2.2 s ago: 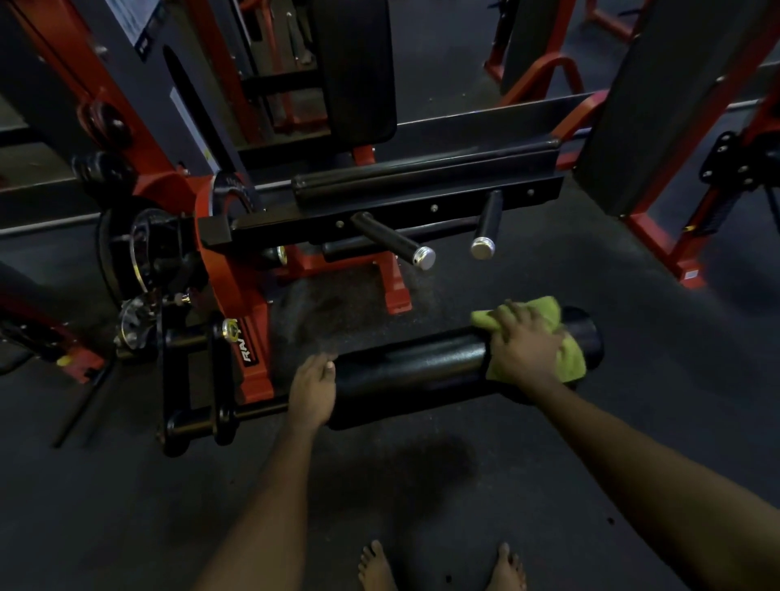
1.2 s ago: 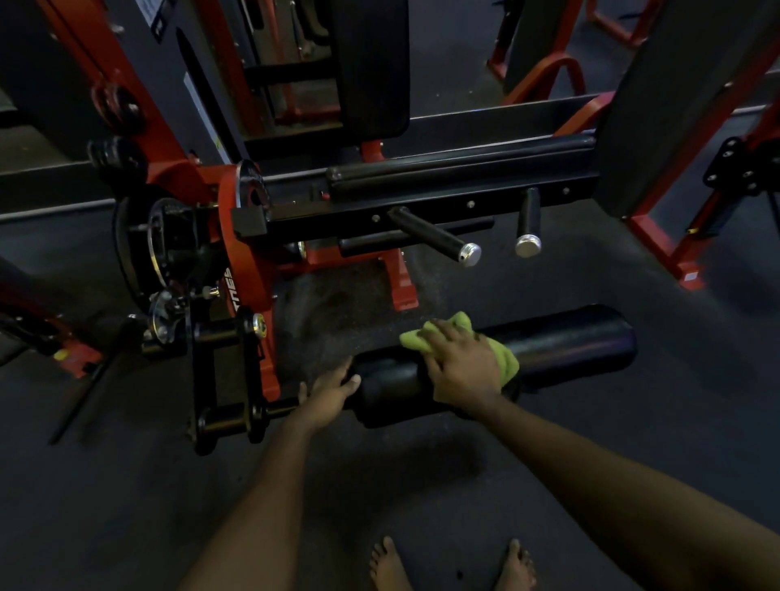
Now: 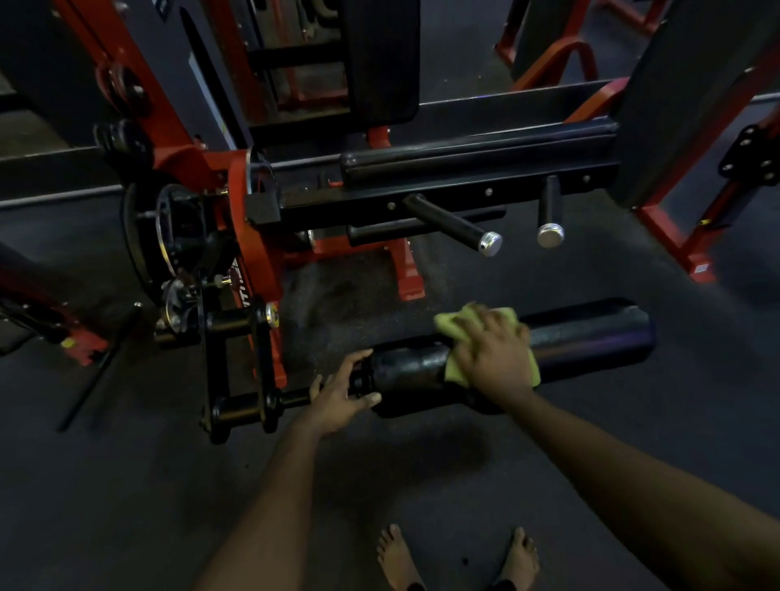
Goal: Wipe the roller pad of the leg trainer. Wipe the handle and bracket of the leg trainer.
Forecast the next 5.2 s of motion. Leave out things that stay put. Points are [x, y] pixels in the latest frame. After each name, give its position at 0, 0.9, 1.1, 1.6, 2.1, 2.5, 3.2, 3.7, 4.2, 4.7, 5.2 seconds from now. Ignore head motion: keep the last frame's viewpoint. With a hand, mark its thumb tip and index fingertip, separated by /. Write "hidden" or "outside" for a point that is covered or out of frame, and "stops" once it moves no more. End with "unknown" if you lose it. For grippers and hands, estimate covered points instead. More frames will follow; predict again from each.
yellow-green cleaning cloth: [487, 349] [595, 336] [478, 350] [420, 355] [416, 368] [436, 360] [598, 330] [705, 242] [703, 121] [648, 87] [611, 73]
left hand: [378, 395]/[370, 351] [362, 371]/[369, 348] [357, 382]/[359, 356] [365, 383]/[361, 358] [365, 379]/[358, 364] [368, 381]/[362, 354] [432, 309]/[428, 300] [583, 210]/[576, 210] [561, 156]/[546, 179] [572, 173]/[551, 184] [571, 156]/[548, 177]
right hand: [460, 347]/[457, 324] [567, 329]/[568, 316] [442, 348]/[443, 333] [379, 339]/[384, 333] [378, 384]/[380, 354] [408, 371]/[405, 348] [603, 312]/[594, 295] [712, 216]/[703, 193] [707, 95]/[700, 73] [645, 69]/[635, 54] [613, 57]/[591, 54]

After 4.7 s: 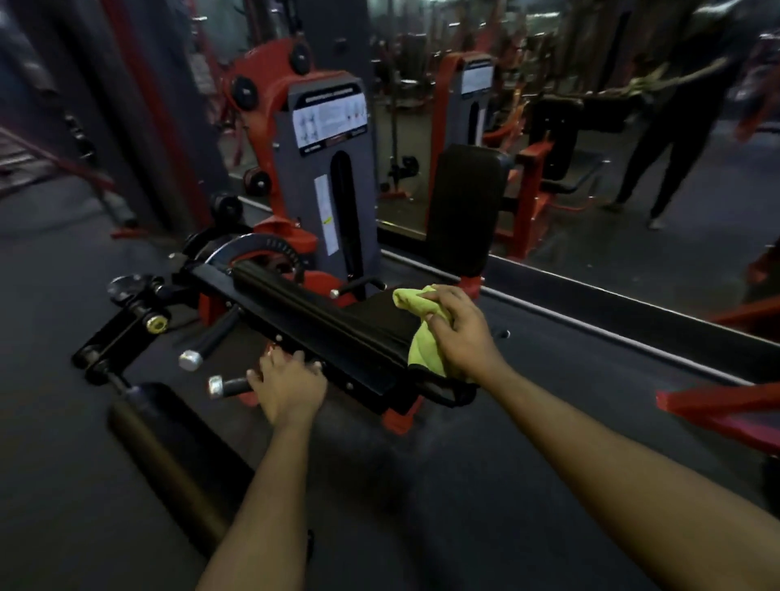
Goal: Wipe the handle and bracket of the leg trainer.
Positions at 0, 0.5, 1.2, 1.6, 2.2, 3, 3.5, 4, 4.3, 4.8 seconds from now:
yellow-green cleaning cloth: [429, 339] [416, 307] [366, 328] [363, 323] [348, 320] [384, 260] [405, 276] [397, 327] [406, 334] [397, 323]
left hand: [313, 367]/[300, 364] [325, 353]/[309, 359] [314, 371]/[298, 365] [317, 364]/[300, 361] [311, 337]/[300, 332] [361, 229]/[338, 219] [307, 271]/[308, 273] [343, 330]/[346, 291] [344, 313]/[349, 315] [351, 315]/[353, 316]
right hand: [431, 320]/[421, 300] [414, 293]/[398, 280] [359, 341]/[335, 325] [354, 337]/[328, 315] [341, 308]/[317, 293] [393, 223]/[384, 221] [371, 252]/[368, 244] [350, 303]/[351, 307] [392, 345]/[380, 325] [397, 329]/[381, 316]

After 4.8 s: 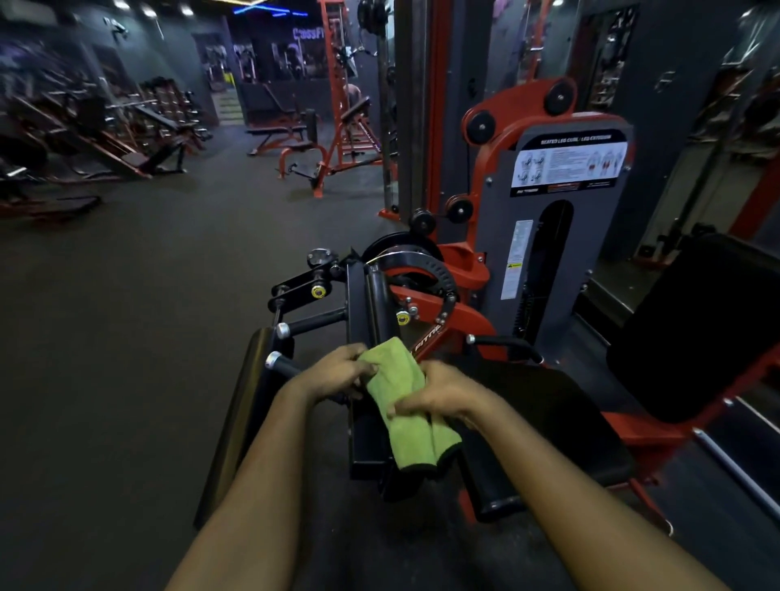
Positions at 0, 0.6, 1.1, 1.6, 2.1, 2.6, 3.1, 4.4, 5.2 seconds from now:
yellow-green cleaning cloth: [408, 406] [414, 389] [396, 385] [393, 372] [390, 342] [391, 324] [389, 320] [378, 277] [394, 280]
left hand: [374, 369]/[369, 371] [392, 351]/[375, 348] [368, 338]/[361, 354] [338, 362]/[335, 373] [335, 354]/[332, 368] [336, 346]/[332, 351] [350, 338]/[335, 358] [352, 302]/[344, 324] [350, 302]/[346, 324]
right hand: [388, 411]/[402, 388] [415, 380]/[422, 360] [361, 403]/[394, 360] [375, 378]/[385, 333] [370, 352]/[372, 320] [378, 328]/[369, 304] [374, 327]/[366, 303] [367, 268]/[363, 266] [387, 269]/[379, 269]

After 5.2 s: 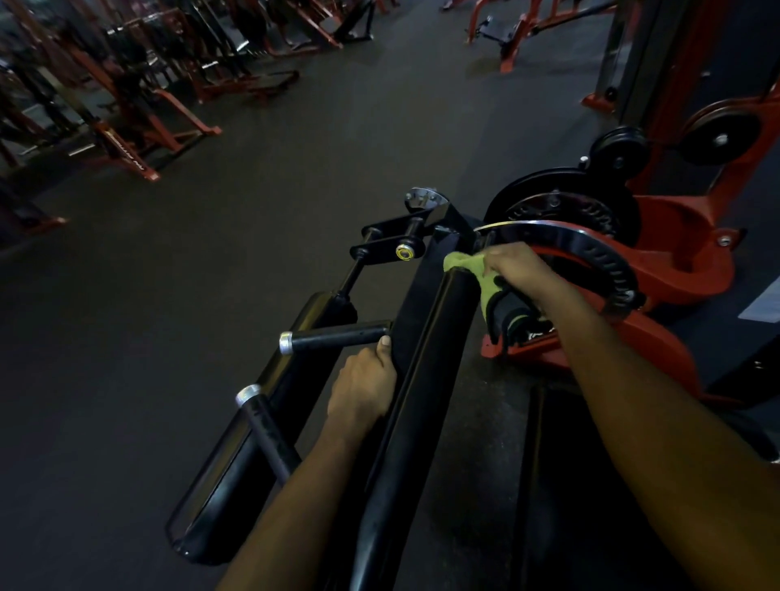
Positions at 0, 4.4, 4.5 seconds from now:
left hand: [385, 334]/[383, 354] [340, 469]/[345, 426] unknown

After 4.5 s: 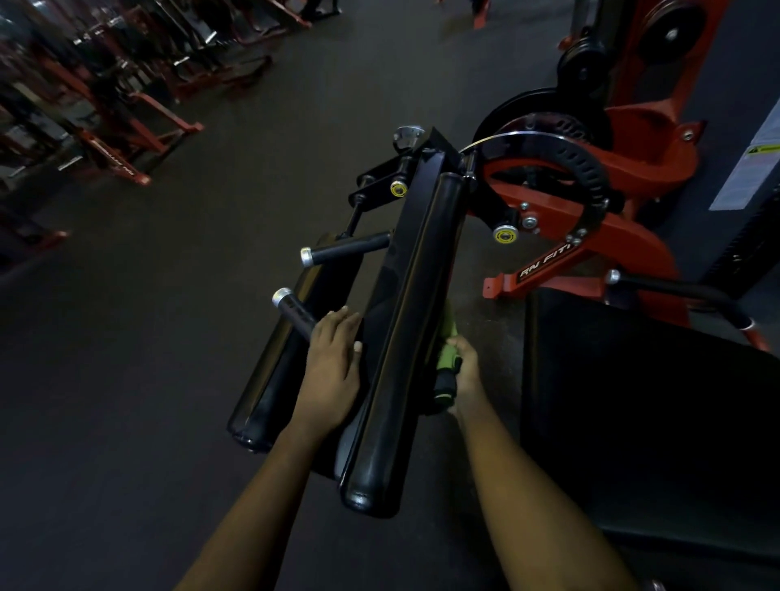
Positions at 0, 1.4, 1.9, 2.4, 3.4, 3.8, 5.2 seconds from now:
yellow-green cleaning cloth: hidden hidden [354, 523] [350, 530] [372, 573] [382, 530] [441, 264]

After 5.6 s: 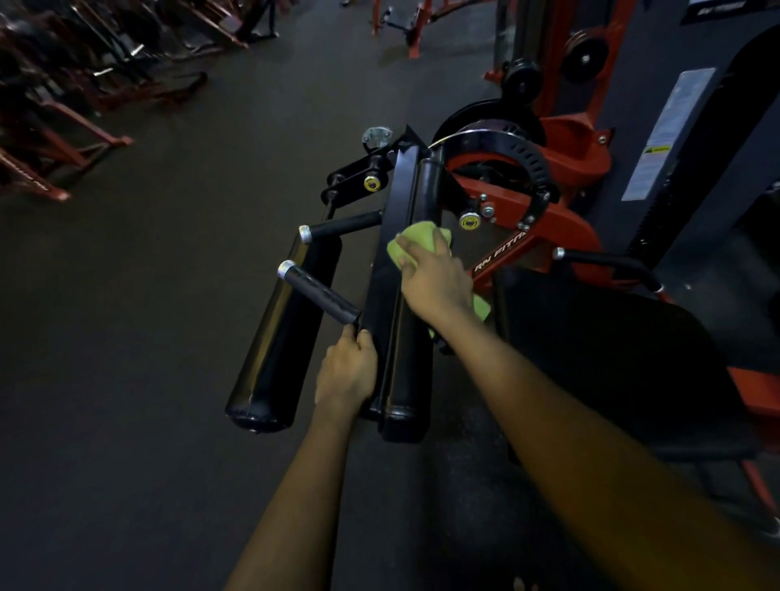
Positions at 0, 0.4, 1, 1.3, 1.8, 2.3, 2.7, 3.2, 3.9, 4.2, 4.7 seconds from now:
yellow-green cleaning cloth: [433, 268] [430, 409] [431, 421] [432, 427] [436, 410] [442, 385] [443, 363] [439, 340] [442, 352] [447, 334] [440, 343]
right hand: [405, 261]/[398, 234] [429, 378]/[435, 341] [442, 388]/[453, 357] [450, 392]/[457, 362] [449, 380]/[448, 347] [449, 351]/[450, 320] [450, 329]/[451, 311] [446, 314]/[443, 302] [452, 318]/[454, 300] [436, 298]/[448, 269] [426, 316]/[438, 276]

